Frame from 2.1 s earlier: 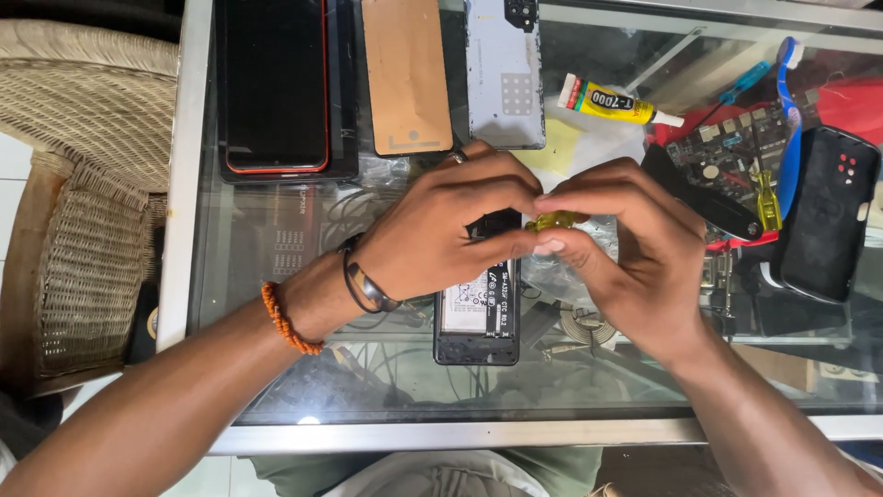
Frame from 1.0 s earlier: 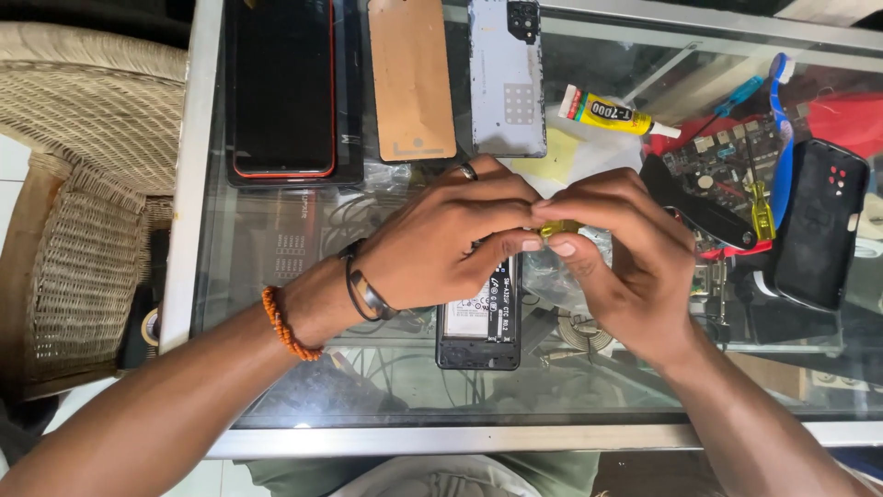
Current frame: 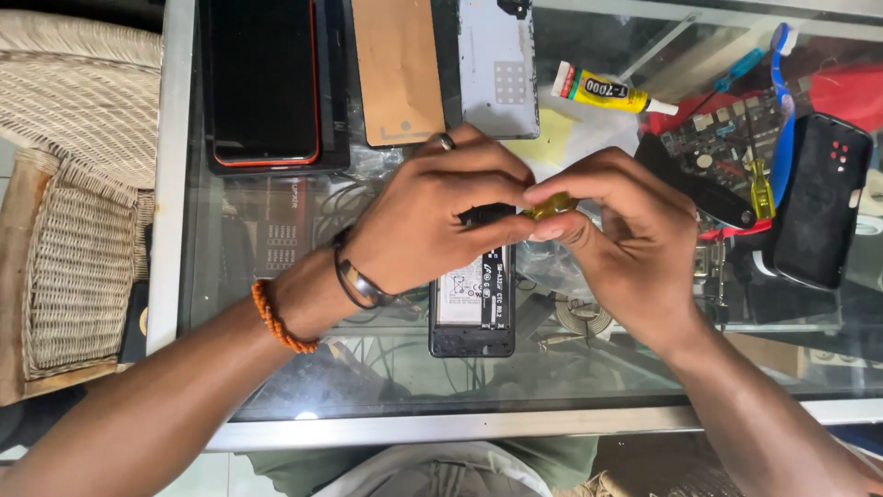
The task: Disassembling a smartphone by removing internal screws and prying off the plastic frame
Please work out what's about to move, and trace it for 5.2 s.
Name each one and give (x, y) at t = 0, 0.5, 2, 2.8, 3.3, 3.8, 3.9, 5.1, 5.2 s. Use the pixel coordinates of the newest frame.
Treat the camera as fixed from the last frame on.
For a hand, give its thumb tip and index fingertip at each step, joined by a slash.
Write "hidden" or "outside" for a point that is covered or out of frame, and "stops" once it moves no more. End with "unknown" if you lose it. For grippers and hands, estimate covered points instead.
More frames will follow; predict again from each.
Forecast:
yellow-handled screwdriver: (546, 208) (545, 209) (488, 172) (450, 181) (447, 187) (426, 194) (429, 190) (660, 156) (649, 159)
left hand: (543, 231)/(537, 206) (526, 211)/(538, 220) (429, 186)/(469, 171) (427, 183)/(464, 177) (416, 182)/(448, 183) (420, 183)/(439, 185) (421, 184)/(450, 182) (432, 188)/(468, 177) (432, 186)/(467, 179)
right hand: (536, 219)/(536, 193) (526, 231)/(543, 192) (497, 161)/(511, 129) (446, 187)/(455, 159) (420, 206)/(456, 169) (419, 195)/(417, 162) (413, 200)/(420, 170) (670, 138)/(666, 108) (655, 134)/(655, 113)

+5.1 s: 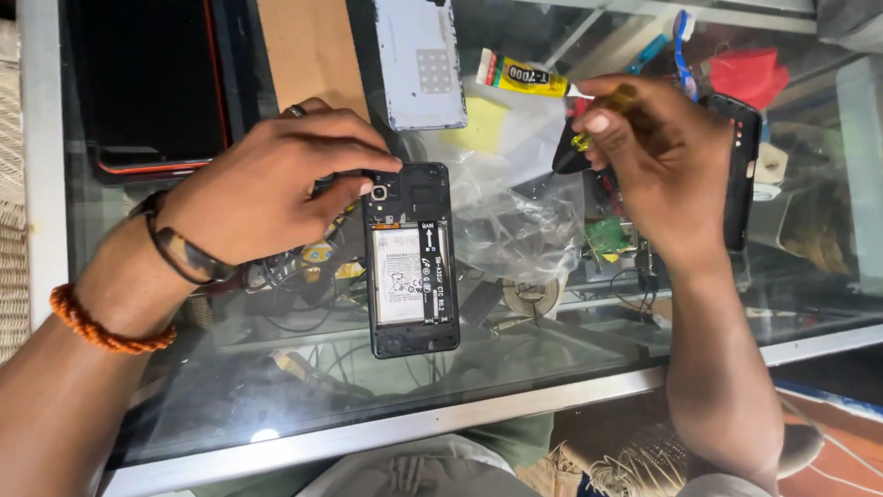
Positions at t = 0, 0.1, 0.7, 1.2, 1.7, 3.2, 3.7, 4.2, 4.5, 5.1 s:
yellow-handled screwdriver: (585, 137) (576, 140) (586, 142) (568, 197) (562, 200) (560, 210) (557, 211) (556, 213) stops
left hand: (364, 182)/(401, 168) (364, 180)/(400, 170) (383, 175)/(410, 158) (458, 226)/(455, 205) (460, 222)/(461, 210) (453, 214)/(456, 207) (451, 213)/(454, 207) (453, 227)/(458, 216) (454, 236)/(457, 218) (456, 230)/(450, 219)
right hand: (592, 119)/(587, 89) (579, 115)/(578, 95) (615, 115)/(604, 97) (617, 196)/(609, 165) (610, 198)/(607, 170) (604, 213)/(611, 180) (600, 213)/(609, 184) (596, 216)/(604, 183) (598, 213)/(601, 182) (591, 225)/(594, 197)

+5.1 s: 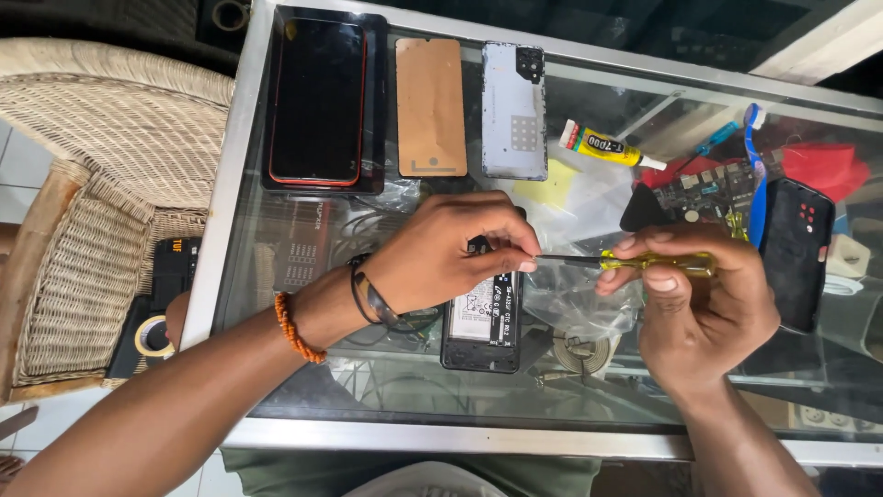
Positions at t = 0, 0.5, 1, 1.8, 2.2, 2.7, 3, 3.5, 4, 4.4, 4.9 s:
yellow-handled screwdriver: (624, 262) (614, 262) (610, 263) (588, 206) (575, 195) (572, 197) (569, 198) (554, 194) stops
left hand: (535, 263)/(532, 253) (534, 264)/(528, 255) (533, 264)/(529, 255) (493, 244)/(506, 215) (494, 246)/(505, 216) (492, 248)/(504, 216) (491, 247)/(504, 217) (490, 243)/(498, 221) stops
right hand: (660, 271)/(664, 250) (645, 266)/(646, 245) (635, 271)/(638, 245) (598, 198)/(607, 179) (583, 188)/(596, 168) (578, 189)/(590, 169) (572, 190)/(585, 169) (557, 180)/(564, 167) (562, 176)/(568, 169) (559, 176)/(570, 170) (528, 178)/(551, 145)

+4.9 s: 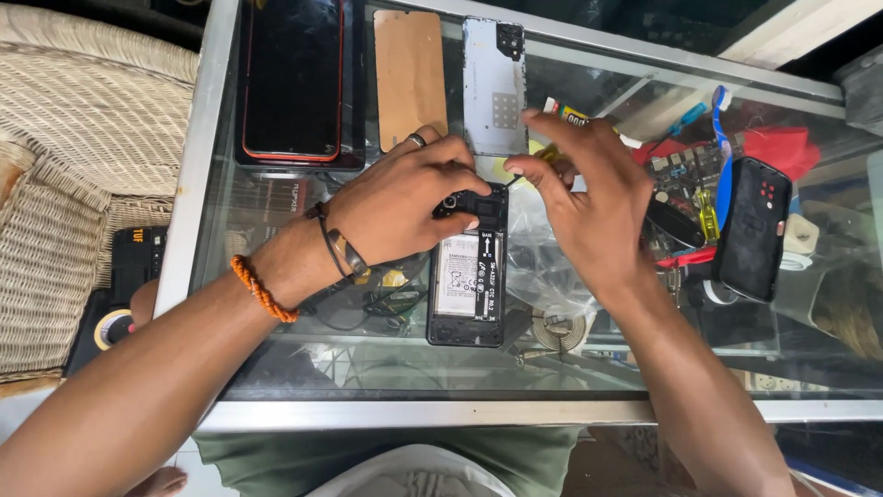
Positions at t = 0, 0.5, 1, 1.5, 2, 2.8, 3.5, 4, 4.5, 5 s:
yellow-handled screwdriver: (538, 160) (537, 159) (536, 158) (544, 151) (541, 148) (554, 148) (548, 156) stops
left hand: (471, 219)/(476, 196) (474, 223)/(486, 193) (540, 199)/(521, 160) (531, 164)/(540, 167) (529, 154)/(535, 158) (549, 170)/(535, 156) (541, 165)/(537, 167) (541, 169)/(544, 162) (548, 170)/(539, 165) (540, 176)/(540, 165)
right hand: (509, 151)/(532, 116) (529, 145)/(539, 117) (521, 150)/(555, 136) (567, 137)/(546, 119) (563, 137)/(548, 116) (541, 151)/(578, 132) (566, 151)/(550, 121) (549, 157)/(545, 132) (542, 157)/(565, 142) (553, 159)/(558, 141)

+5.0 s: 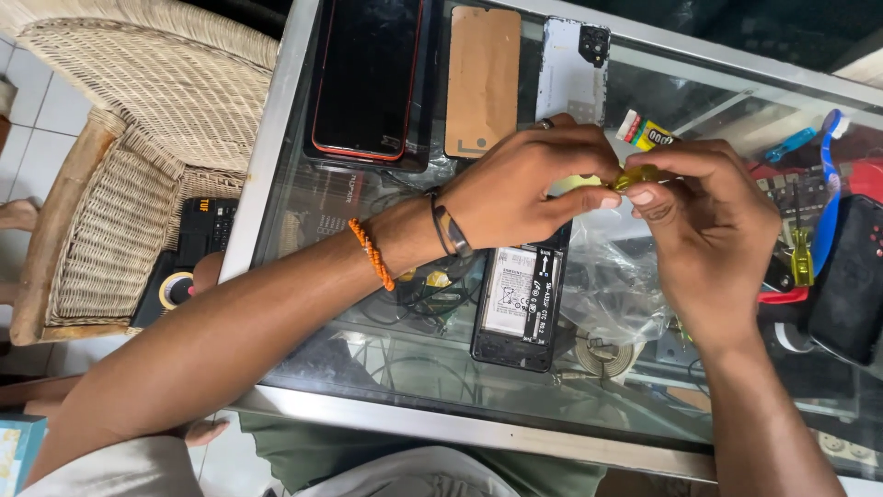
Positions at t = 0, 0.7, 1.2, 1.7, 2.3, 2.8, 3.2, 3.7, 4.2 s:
left hand: (617, 199)/(617, 186) (622, 198)/(610, 185) (620, 194)/(614, 188) (618, 188)/(615, 188) (617, 190)/(614, 190) (616, 188)/(614, 190) (612, 186)/(613, 190) (612, 189)/(618, 188) (523, 284)/(552, 193)

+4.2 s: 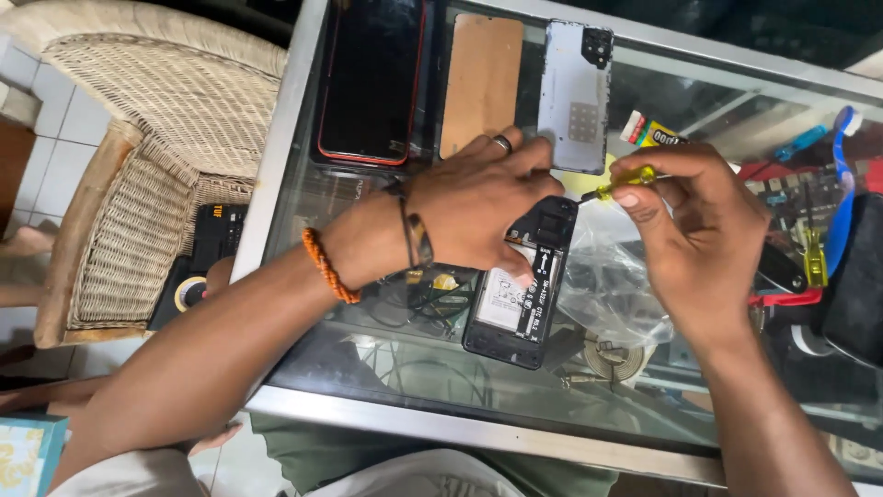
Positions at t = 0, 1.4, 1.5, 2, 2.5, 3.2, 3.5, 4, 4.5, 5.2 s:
yellow-handled screwdriver: (613, 186) (612, 180) (624, 178) (714, 183) (677, 161) (692, 179) (686, 181) (681, 186) (675, 191) (663, 201)
left hand: (527, 286)/(555, 195) (525, 283)/(548, 197) (525, 285)/(548, 197) (525, 288)/(557, 193) (525, 288)/(558, 194) (588, 225)/(594, 206) (595, 218)/(592, 211) (592, 223)/(585, 213) (589, 227)/(580, 212) (583, 223)/(572, 214)
right hand: (619, 189)/(633, 165) (610, 177)/(639, 162) (625, 174)/(656, 157) (732, 153)/(750, 149) (685, 152)/(711, 141) (744, 160)/(753, 143) (737, 165)/(749, 147) (726, 174)/(738, 155) (716, 186)/(729, 166) (691, 204)/(722, 176)

